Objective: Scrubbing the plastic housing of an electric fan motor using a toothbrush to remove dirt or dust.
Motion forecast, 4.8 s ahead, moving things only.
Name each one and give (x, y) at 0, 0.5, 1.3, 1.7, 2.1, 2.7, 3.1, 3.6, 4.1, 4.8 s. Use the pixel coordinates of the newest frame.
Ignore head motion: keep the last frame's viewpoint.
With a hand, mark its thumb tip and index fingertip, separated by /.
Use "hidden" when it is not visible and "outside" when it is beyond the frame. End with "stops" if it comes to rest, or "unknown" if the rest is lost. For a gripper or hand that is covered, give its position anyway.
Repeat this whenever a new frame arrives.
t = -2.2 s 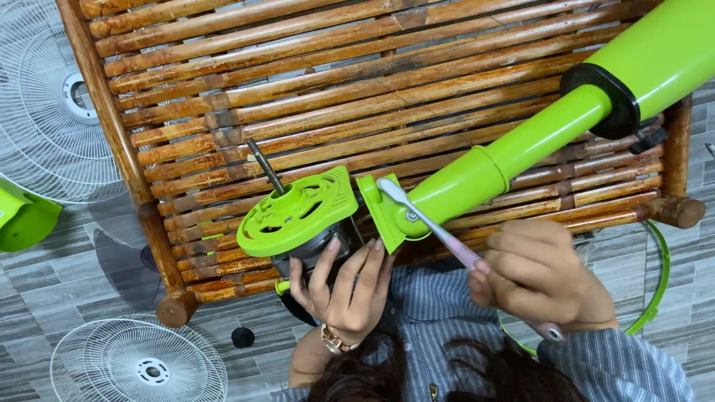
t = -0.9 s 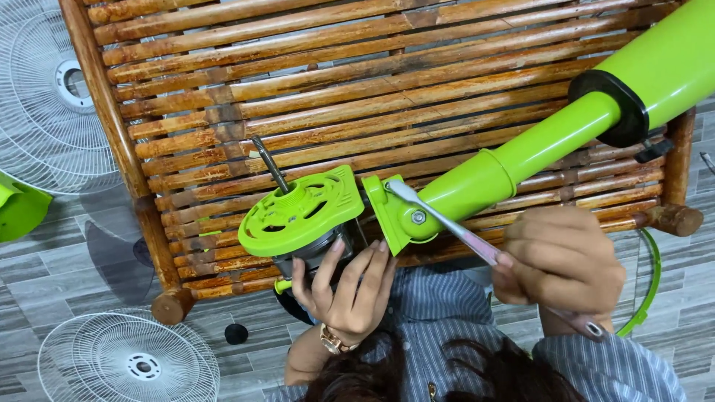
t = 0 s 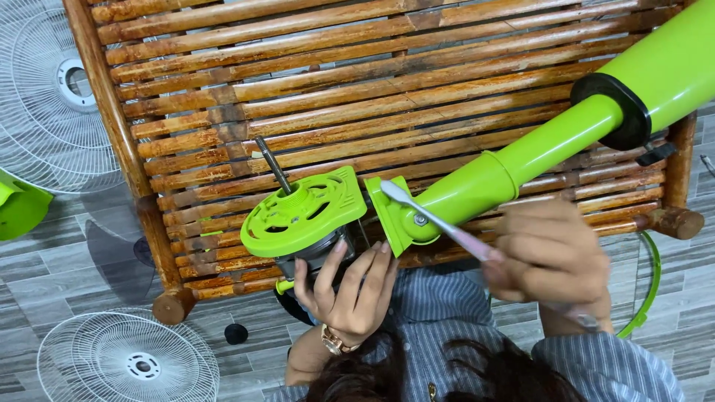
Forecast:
pink and grey toothbrush: (485, 252) (598, 219) (508, 228) (589, 187) (562, 145) (565, 134) (571, 132) (503, 266) (518, 243) (423, 312)
green stand fan body with motor: (476, 186) (475, 188) (469, 192) (468, 189) (471, 189) (474, 186) (477, 181) (463, 198) (459, 201) (469, 189)
left hand: (391, 249)/(386, 246) (395, 250)/(386, 248) (396, 251)/(385, 251) (344, 298)/(314, 285) (304, 282)/(294, 272) (300, 258)/(277, 259) (315, 270)/(278, 250) (318, 274)/(282, 273) (291, 261)/(289, 270) (316, 256)/(300, 263)
right hand: (482, 252)/(509, 270) (620, 282)/(633, 246) (476, 201)/(504, 224) (587, 258)/(582, 201) (510, 183)/(537, 156) (522, 138)/(524, 146) (525, 143)/(533, 147) (510, 301)/(517, 277) (516, 282)/(524, 254) (419, 327)/(423, 321)

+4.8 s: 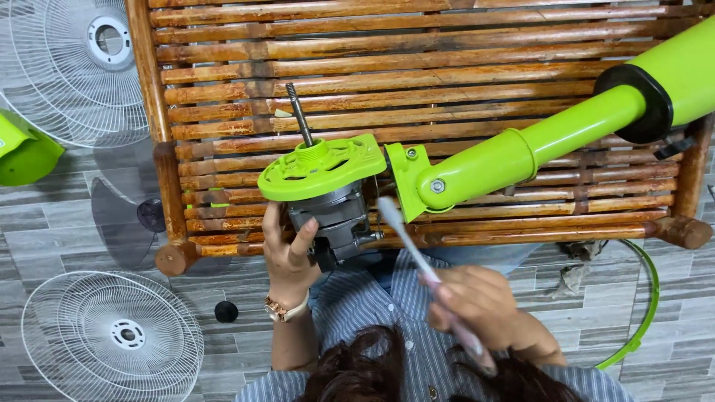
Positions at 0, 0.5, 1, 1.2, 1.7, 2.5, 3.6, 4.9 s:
pink and grey toothbrush: (435, 284) (395, 259) (393, 256) (421, 283) (519, 313) (469, 232) (431, 195) (407, 196)
left hand: (328, 228)/(318, 221) (327, 233)/(319, 221) (329, 233)/(317, 222) (336, 233)/(317, 221) (335, 231)/(320, 221) (342, 231)/(325, 220) stops
right hand: (428, 301)/(436, 289) (393, 269)/(395, 264) (388, 266)/(392, 262) (408, 301)/(415, 292) (552, 361)/(587, 339) (476, 264)/(474, 248) (455, 210)/(439, 204) (419, 210)/(408, 203)

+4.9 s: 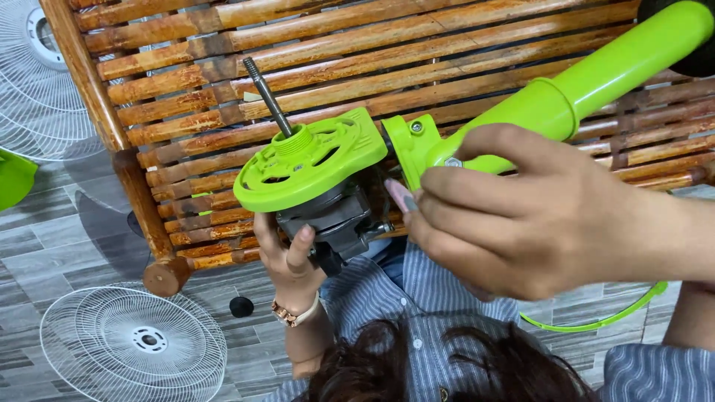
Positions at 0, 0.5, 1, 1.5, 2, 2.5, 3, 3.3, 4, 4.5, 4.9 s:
pink and grey toothbrush: (409, 202) (438, 227) (484, 212) (430, 192) (436, 193) (448, 202) (474, 193) (514, 199) (520, 202) (461, 207) (485, 215)
green stand fan body with motor: (525, 116) (524, 124) (520, 125) (480, 149) (478, 154) (456, 159) (379, 147) (369, 152) (332, 157) (400, 164) (533, 132)
left hand: (340, 226)/(312, 226) (337, 226)/(314, 226) (336, 226)/(315, 225) (343, 229)/(316, 230) (339, 228)/(318, 229) (338, 227)/(314, 229) (330, 227)/(306, 231) (326, 232)/(298, 234) (323, 230)/(297, 238) (327, 227)/(309, 238) (334, 230)/(328, 235)
right hand: (427, 220)/(410, 212) (418, 259)/(425, 242) (432, 244)/(426, 221) (423, 183)/(415, 183) (450, 224)/(436, 202) (462, 217)/(459, 213) (502, 233)/(509, 212) (506, 239)/(554, 213) (502, 226)/(574, 221) (469, 223)/(477, 208) (529, 165)/(475, 183)

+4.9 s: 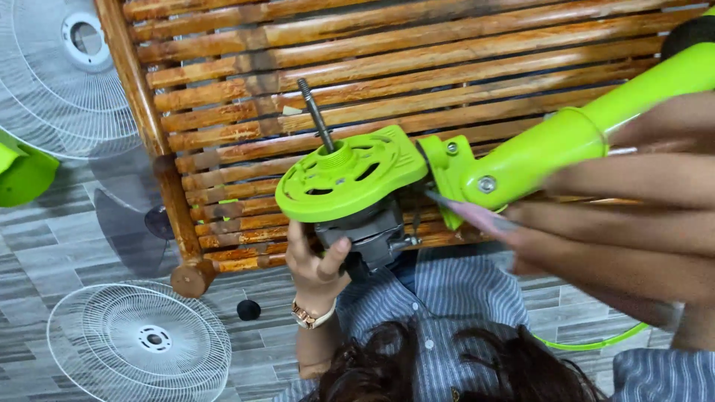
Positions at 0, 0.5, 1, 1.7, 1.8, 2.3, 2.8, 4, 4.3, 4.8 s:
pink and grey toothbrush: (503, 227) (488, 238) (503, 234) (462, 205) (482, 227) (484, 215) (503, 326) (489, 306) (476, 307) (463, 315)
right hand: (548, 182)/(495, 196) (484, 265)/(458, 234) (456, 235)/(440, 211) (475, 228)/(452, 199) (483, 239)/(484, 226) (522, 260)/(500, 215) (524, 392)/(537, 371) (474, 341)/(506, 346) (462, 356)/(496, 358) (463, 351)/(489, 357)

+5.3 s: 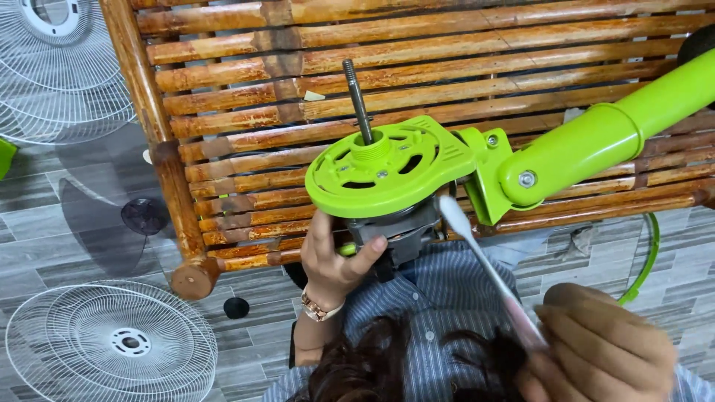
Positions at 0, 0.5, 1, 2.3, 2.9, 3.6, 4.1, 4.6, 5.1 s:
pink and grey toothbrush: (520, 318) (480, 316) (476, 279) (456, 256) (441, 254) (435, 248) (435, 245) (434, 246) (456, 233)
green stand fan body with motor: (591, 143) (585, 144) (586, 147) (508, 150) (516, 157) (528, 160) (532, 161) (536, 167) (553, 145)
left hand: (377, 220)/(385, 235) (374, 221)/(383, 233) (371, 224)/(381, 236) (316, 223)/(272, 195) (320, 245)/(286, 209) (329, 249)/(292, 215) (330, 250)/(290, 214) (334, 250)/(296, 214) (346, 236)/(324, 212)
right hand: (521, 360)/(545, 351) (466, 363)/(501, 349) (469, 326)/(490, 333) (472, 275)/(469, 252) (458, 274)/(454, 256) (440, 267)/(442, 247) (447, 271)/(444, 256) (444, 268)/(441, 253) (466, 263)/(474, 236)

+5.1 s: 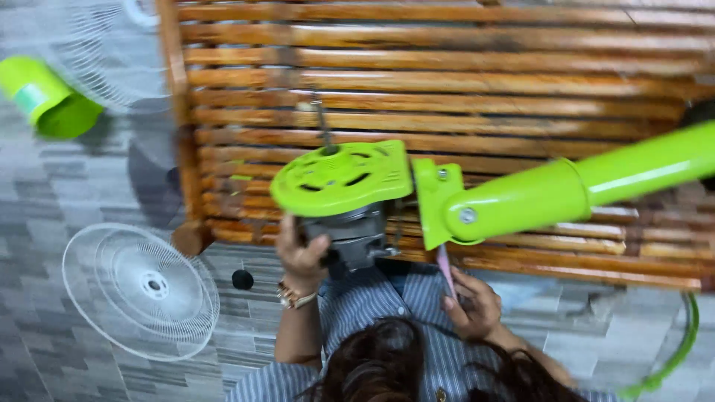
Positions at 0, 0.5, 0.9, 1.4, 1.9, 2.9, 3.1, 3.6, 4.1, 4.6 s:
pink and grey toothbrush: (445, 266) (467, 241) (449, 240) (443, 238) (433, 234) (434, 235) (451, 240) (450, 235) (437, 237) (440, 236)
green stand fan body with motor: (538, 197) (554, 210) (557, 207) (557, 192) (559, 187) (554, 187) (558, 189) stops
left hand: (327, 237)/(312, 211) (363, 227)/(346, 224) (365, 227)/(347, 226) (349, 223)/(349, 222) (348, 223)/(349, 220) (351, 221)/(348, 221) (348, 221)/(351, 219) (354, 221)/(352, 224) (347, 220)/(352, 221) (358, 224)/(352, 222)
right hand: (449, 298)/(461, 273) (469, 284)/(483, 254) (462, 282)/(456, 244) (454, 290)/(455, 246) (440, 278)/(437, 231) (444, 287)/(445, 242) (465, 299)/(465, 254) (459, 289)/(463, 242) (441, 276)/(445, 232) (448, 286)/(454, 245)

